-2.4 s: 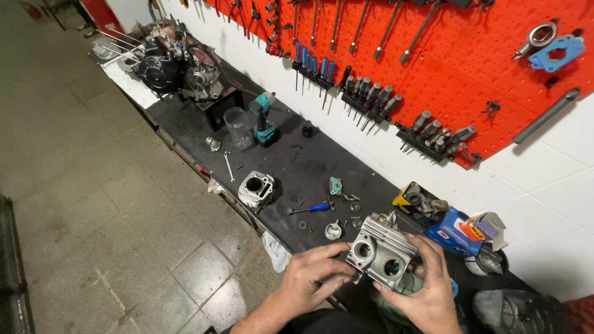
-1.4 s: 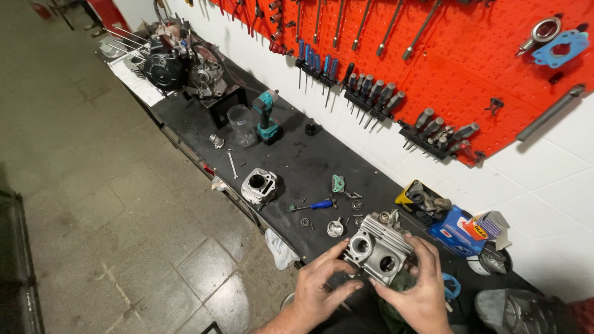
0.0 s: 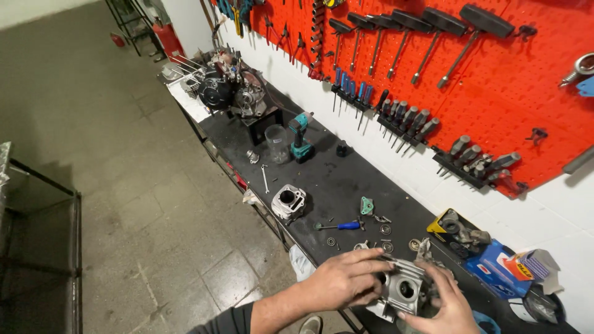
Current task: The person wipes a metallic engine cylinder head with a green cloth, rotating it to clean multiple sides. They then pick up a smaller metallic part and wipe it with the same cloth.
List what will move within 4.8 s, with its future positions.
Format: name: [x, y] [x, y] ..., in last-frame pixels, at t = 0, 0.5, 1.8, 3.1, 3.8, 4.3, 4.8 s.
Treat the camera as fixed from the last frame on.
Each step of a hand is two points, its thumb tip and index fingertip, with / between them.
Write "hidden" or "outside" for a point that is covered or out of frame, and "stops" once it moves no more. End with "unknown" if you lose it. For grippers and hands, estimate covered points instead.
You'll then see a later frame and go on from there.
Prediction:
silver finned engine cylinder head: [399, 286] [453, 318] [407, 258] [416, 272] [411, 265] [404, 265] [405, 269]
left hand: [373, 289]/[370, 282] outside [370, 255]/[371, 256] [358, 287]/[350, 283] [374, 304]/[381, 273] [373, 299]/[377, 272] [376, 317]/[380, 275]
right hand: [403, 312]/[420, 259] [428, 324]/[407, 279] [408, 285]/[428, 245] [415, 300]/[448, 257] [409, 294]/[438, 254] [405, 297]/[427, 255] [408, 300]/[428, 256]

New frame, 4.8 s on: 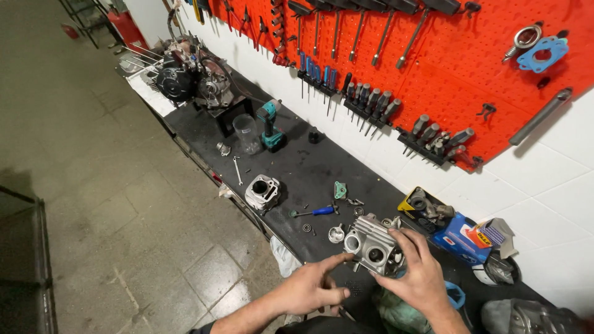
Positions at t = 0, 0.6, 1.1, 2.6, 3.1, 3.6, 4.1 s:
silver finned engine cylinder head: [373, 245] [373, 248] [370, 251] [364, 246] [362, 242] [361, 247] [358, 254]
left hand: [346, 292]/[349, 253] [323, 254]/[322, 243] [330, 249]/[349, 239] [331, 238]/[333, 254] [330, 239]/[326, 227] [334, 239]/[329, 236] [328, 238]/[322, 229]
right hand: [376, 273]/[393, 230] [378, 275]/[395, 230] [375, 281]/[388, 233] [369, 276]/[377, 231] [369, 274]/[382, 232] [366, 277]/[369, 234] [364, 283]/[373, 236]

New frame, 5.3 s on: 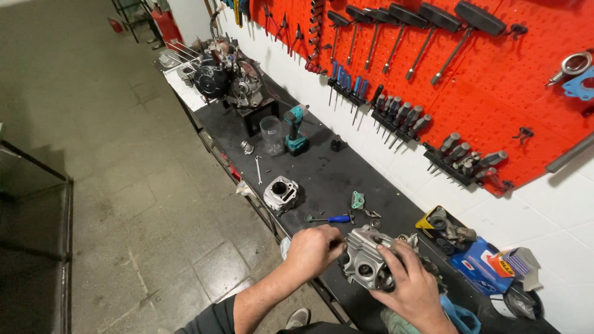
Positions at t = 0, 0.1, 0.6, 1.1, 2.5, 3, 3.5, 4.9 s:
silver finned engine cylinder head: [368, 258] [369, 258] [367, 254] [361, 248] [347, 244] [335, 238] [370, 263] [426, 275]
left hand: [343, 248]/[338, 243] [343, 247]/[336, 243] [320, 227]/[315, 233] [333, 235]/[329, 230] [302, 231]/[332, 200] [290, 226]/[323, 196] [332, 255]/[338, 230] [399, 298]/[415, 244]
right hand: [372, 292]/[381, 245] [371, 290]/[380, 244] [371, 286]/[393, 243] [362, 279]/[380, 236] [337, 268]/[382, 225] [326, 260]/[366, 218] [436, 300]/[426, 278] [402, 289]/[473, 297]

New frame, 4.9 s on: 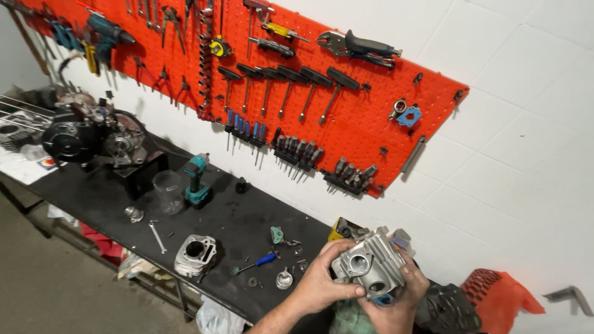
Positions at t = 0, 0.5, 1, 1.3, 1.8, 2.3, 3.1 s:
silver finned engine cylinder head: [371, 267] [379, 279] [380, 285] [381, 285] [387, 284] [389, 282] [345, 299]
left hand: [363, 293]/[356, 247] [370, 287]/[370, 256] [360, 308]/[368, 260] [362, 314]/[368, 260] [372, 322]/[369, 259] [383, 321]/[368, 253] [324, 279]/[334, 264]
right hand: [355, 288]/[406, 269] [388, 323]/[416, 289] [394, 316]/[407, 302] [394, 319]/[409, 308] [395, 325]/[422, 313] [389, 324]/[417, 301] [370, 333]/[372, 298]

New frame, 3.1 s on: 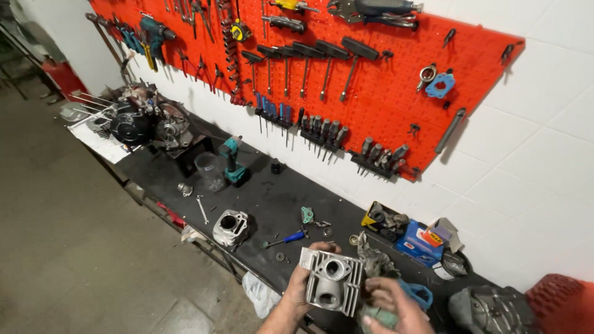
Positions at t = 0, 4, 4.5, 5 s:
silver finned engine cylinder head: [332, 281] [305, 268] [303, 269] [296, 266]
left hand: [309, 260]/[327, 247] [300, 277]/[294, 242] [290, 286]/[285, 254] [289, 271]/[277, 232]

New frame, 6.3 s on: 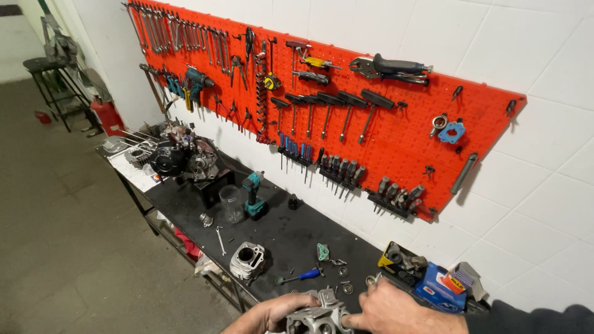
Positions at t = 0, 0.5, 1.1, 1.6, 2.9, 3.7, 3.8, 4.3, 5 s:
silver finned engine cylinder head: [316, 317] [319, 317] [319, 317] [327, 332] [367, 333] [395, 316] [400, 311] [408, 312] [418, 323]
left hand: [297, 327]/[311, 299] [299, 328]/[313, 302] [316, 304]/[325, 300] [314, 306]/[333, 288] [340, 299]/[362, 289] [378, 273]/[402, 273] [394, 274]/[414, 274] [376, 279]/[411, 285] [391, 286]/[418, 270]
right hand: [363, 327]/[351, 322] [361, 330]/[361, 323] [363, 332]/[358, 326] outside/[365, 330] outside/[403, 309] outside/[441, 302] outside/[446, 299] outside/[454, 298] outside/[464, 314]

